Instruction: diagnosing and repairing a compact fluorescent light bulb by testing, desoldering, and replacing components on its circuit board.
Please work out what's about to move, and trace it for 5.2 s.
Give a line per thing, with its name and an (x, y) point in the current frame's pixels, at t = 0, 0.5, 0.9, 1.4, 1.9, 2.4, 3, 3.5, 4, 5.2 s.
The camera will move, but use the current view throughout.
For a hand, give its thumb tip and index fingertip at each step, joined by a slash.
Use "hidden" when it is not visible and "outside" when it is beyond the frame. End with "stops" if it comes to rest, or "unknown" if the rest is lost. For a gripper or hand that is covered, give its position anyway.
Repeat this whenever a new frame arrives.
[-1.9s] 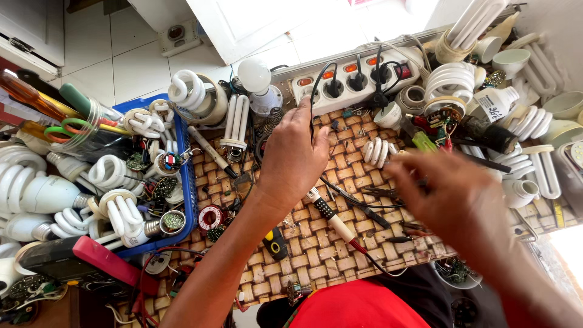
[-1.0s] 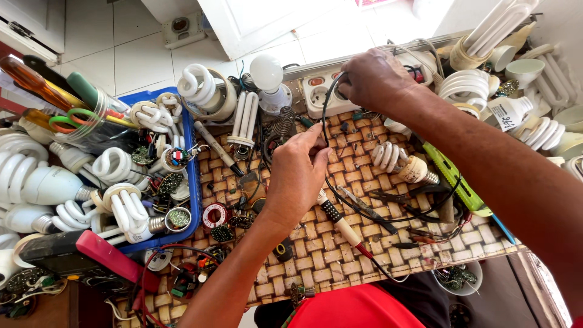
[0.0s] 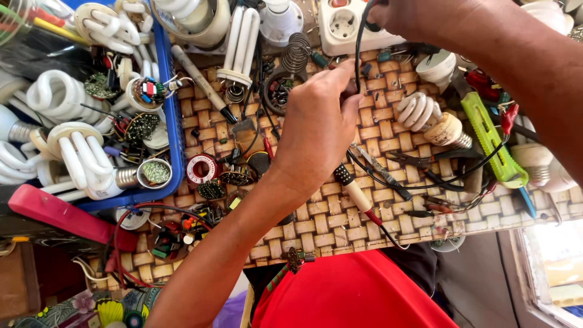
white spiral CFL bulb with exposed circuit board: (545, 18) (545, 18) (545, 18) (545, 18) (548, 40) (579, 25) (542, 74) (514, 109) (485, 139) (435, 185)
black power plug with cord: (374, 18) (379, 13) (437, 36) (427, 84) stops
test lead with red alligator clips: (507, 118) (507, 118) (507, 118) (507, 118) (507, 118) (547, 118) (564, 175) (559, 182) (563, 170) (497, 157)
left hand: (361, 98)/(359, 74) (358, 97)/(357, 86) (373, 95)/(375, 53) (352, 79)/(373, 11) (387, 78)/(383, 23) (379, 76)/(375, 52) (487, 146)/outside (490, 153)/(576, 65) (523, 189)/(506, 109) (468, 202)/(443, 141)
right hand: (364, 21)/(382, 20) (376, 8)/(386, 6) (441, 40)/(452, 40) (560, 93)/(562, 28) (535, 99)/(535, 36) (561, 84)/outside (550, 132)/outside (512, 159)/(545, 83) (502, 169)/(495, 115) (499, 154)/(485, 134)

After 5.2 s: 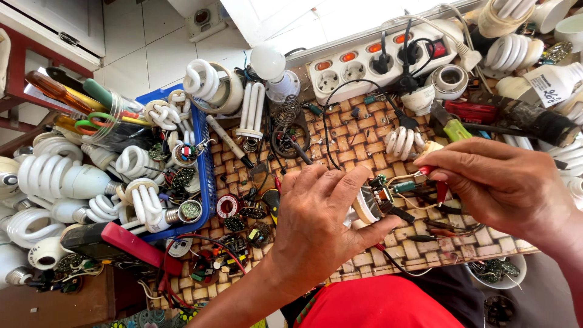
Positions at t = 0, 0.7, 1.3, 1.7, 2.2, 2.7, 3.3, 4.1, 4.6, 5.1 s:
white spiral CFL bulb with exposed circuit board: (363, 206) (345, 215) (338, 211) (337, 200) (314, 207) (306, 216) (294, 238) (279, 246) (277, 245) (267, 240)
test lead with red alligator clips: (435, 179) (412, 186) (419, 200) (415, 173) (433, 116) (422, 125) stops
black-handled needle-nose pliers: (426, 193) (426, 193) (426, 193) (426, 193) (426, 193) (426, 193) (438, 177) (370, 235) (360, 238) (358, 238)
left hand: (402, 219)/(371, 172) (374, 221)/(340, 186) (368, 218)/(336, 185) (364, 204)/(333, 174) (346, 214)/(315, 184) (335, 225)/(303, 194) (322, 251)/(296, 216) (306, 246)/(274, 221) (297, 249)/(275, 221) (284, 248)/(274, 221)
right hand: (441, 176)/(424, 161) (417, 178)/(401, 170) (422, 209)/(414, 191) (418, 166)/(409, 162) (458, 128)/(441, 129) (448, 194)/(422, 178) (445, 165)/(432, 160) (370, 252)/(384, 232) (360, 250)/(374, 240) (362, 251)/(371, 239)

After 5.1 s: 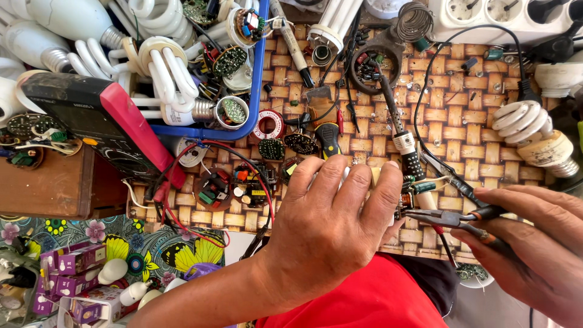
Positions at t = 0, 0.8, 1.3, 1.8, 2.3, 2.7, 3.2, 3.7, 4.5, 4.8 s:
white spiral CFL bulb with exposed circuit board: (378, 190) (383, 200) (383, 200) (383, 202) (383, 200) (379, 197) (384, 192) (392, 193) (388, 214) (389, 217)
black-handled needle-nose pliers: (458, 220) (460, 222) (459, 221) (458, 223) (461, 225) (459, 228) (471, 239) (480, 229) (493, 172) (483, 177)
left hand: (406, 208)/(394, 167) (412, 214)/(391, 167) (409, 215)/(391, 167) (414, 220)/(391, 170) (410, 215)/(392, 172) (407, 213)/(397, 173) (404, 195)/(408, 181) (410, 206)/(415, 186) (426, 235)/(401, 182) (425, 241)/(399, 182)
right hand: (460, 236)/(480, 227) (457, 237)/(478, 227) (456, 237)/(477, 227) (455, 239)/(478, 227) (463, 240)/(478, 225) (456, 241)/(480, 233) (456, 249)/(481, 257) (450, 229)/(509, 265) (425, 207)/(429, 193) (420, 218)/(432, 208)

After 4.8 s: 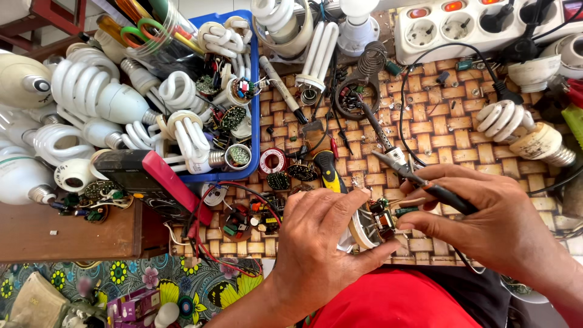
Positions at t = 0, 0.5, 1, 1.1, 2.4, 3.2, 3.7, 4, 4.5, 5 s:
white spiral CFL bulb with exposed circuit board: (364, 226) (362, 230) (352, 209) (354, 210) (377, 219) (381, 219) (403, 209) (396, 189) (403, 185) (430, 186)
black-handled needle-nose pliers: (421, 182) (419, 187) (501, 144) (516, 144) (469, 236) (466, 243) (488, 227) (517, 176) (485, 167) (485, 167)
left hand: (400, 244)/(366, 196) (402, 249)/(369, 200) (382, 229)/(363, 184) (386, 229)/(367, 183) (410, 243)/(391, 202) (400, 238)/(395, 205) (430, 221)/(406, 185) (428, 203)/(407, 158) (435, 206)/(417, 160) (460, 207)/(441, 160)
right hand: (404, 225)/(415, 215) (404, 229)/(417, 197) (479, 165)/(489, 149) (499, 162)/(510, 153) (468, 251)/(485, 235) (467, 262)/(488, 261) (489, 245)/(496, 236) (513, 185)/(530, 183) (582, 220)/(572, 209) outside

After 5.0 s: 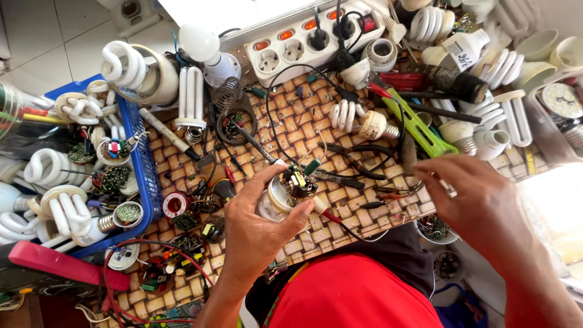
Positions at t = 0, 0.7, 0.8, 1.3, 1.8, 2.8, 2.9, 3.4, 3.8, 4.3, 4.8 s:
white spiral CFL bulb with exposed circuit board: (283, 193) (261, 195) (261, 197) (271, 231) (280, 247) (290, 256) (292, 257) (305, 259) (315, 259) (318, 253) (317, 250)
test lead with red alligator clips: (379, 89) (388, 107) (371, 125) (356, 191) (353, 193) (344, 181) (346, 188) (340, 209) (341, 205) (334, 195) (336, 194)
left hand: (308, 203)/(287, 169) (288, 205)/(270, 169) (286, 204)/(268, 171) (292, 241)/(281, 197) (264, 235)/(290, 201) (267, 221)/(309, 221) (271, 224)/(309, 232) (286, 224)/(297, 242) (284, 226)/(330, 219) (285, 229)/(330, 222) (284, 223)/(339, 223)
right hand: (422, 175)/(415, 168) (388, 115)/(387, 105) (372, 134)/(364, 118) (347, 195)/(344, 179) (342, 199)/(344, 181) (340, 188)/(333, 180) (343, 196)/(336, 186) (336, 216)/(331, 200) (334, 213)/(329, 195) (324, 204)/(320, 197) (327, 207)/(322, 198)

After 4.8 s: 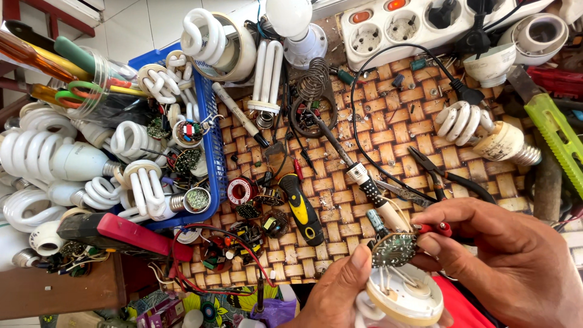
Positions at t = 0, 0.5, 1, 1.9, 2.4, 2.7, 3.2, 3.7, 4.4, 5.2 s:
white spiral CFL bulb with exposed circuit board: (401, 295) (388, 296) (386, 292) (399, 294) (399, 294) (401, 295) (404, 295) (402, 291) (388, 278) (305, 268)
test lead with red alligator clips: (435, 229) (443, 242) (442, 244) (443, 239) (438, 235) (439, 232) (438, 229) (461, 207) (492, 94) (492, 94)
left hand: (364, 251)/(433, 266) (364, 242)/(430, 264) (365, 236)/(420, 246) (379, 252)/(409, 263) (372, 245)/(420, 259) (374, 246)/(419, 261) (385, 263)/(422, 243) (376, 251)/(423, 254) (373, 237)/(399, 213) (278, 233)/(297, 205)
right hand: (423, 246)/(417, 230) (433, 255)/(426, 230) (434, 262)/(428, 234) (440, 250)/(430, 235) (434, 246)/(426, 228) (434, 246)/(426, 227) (436, 243)/(426, 226) (454, 215)/(451, 198) (489, 161)/(502, 130) (386, 201)/(393, 193)

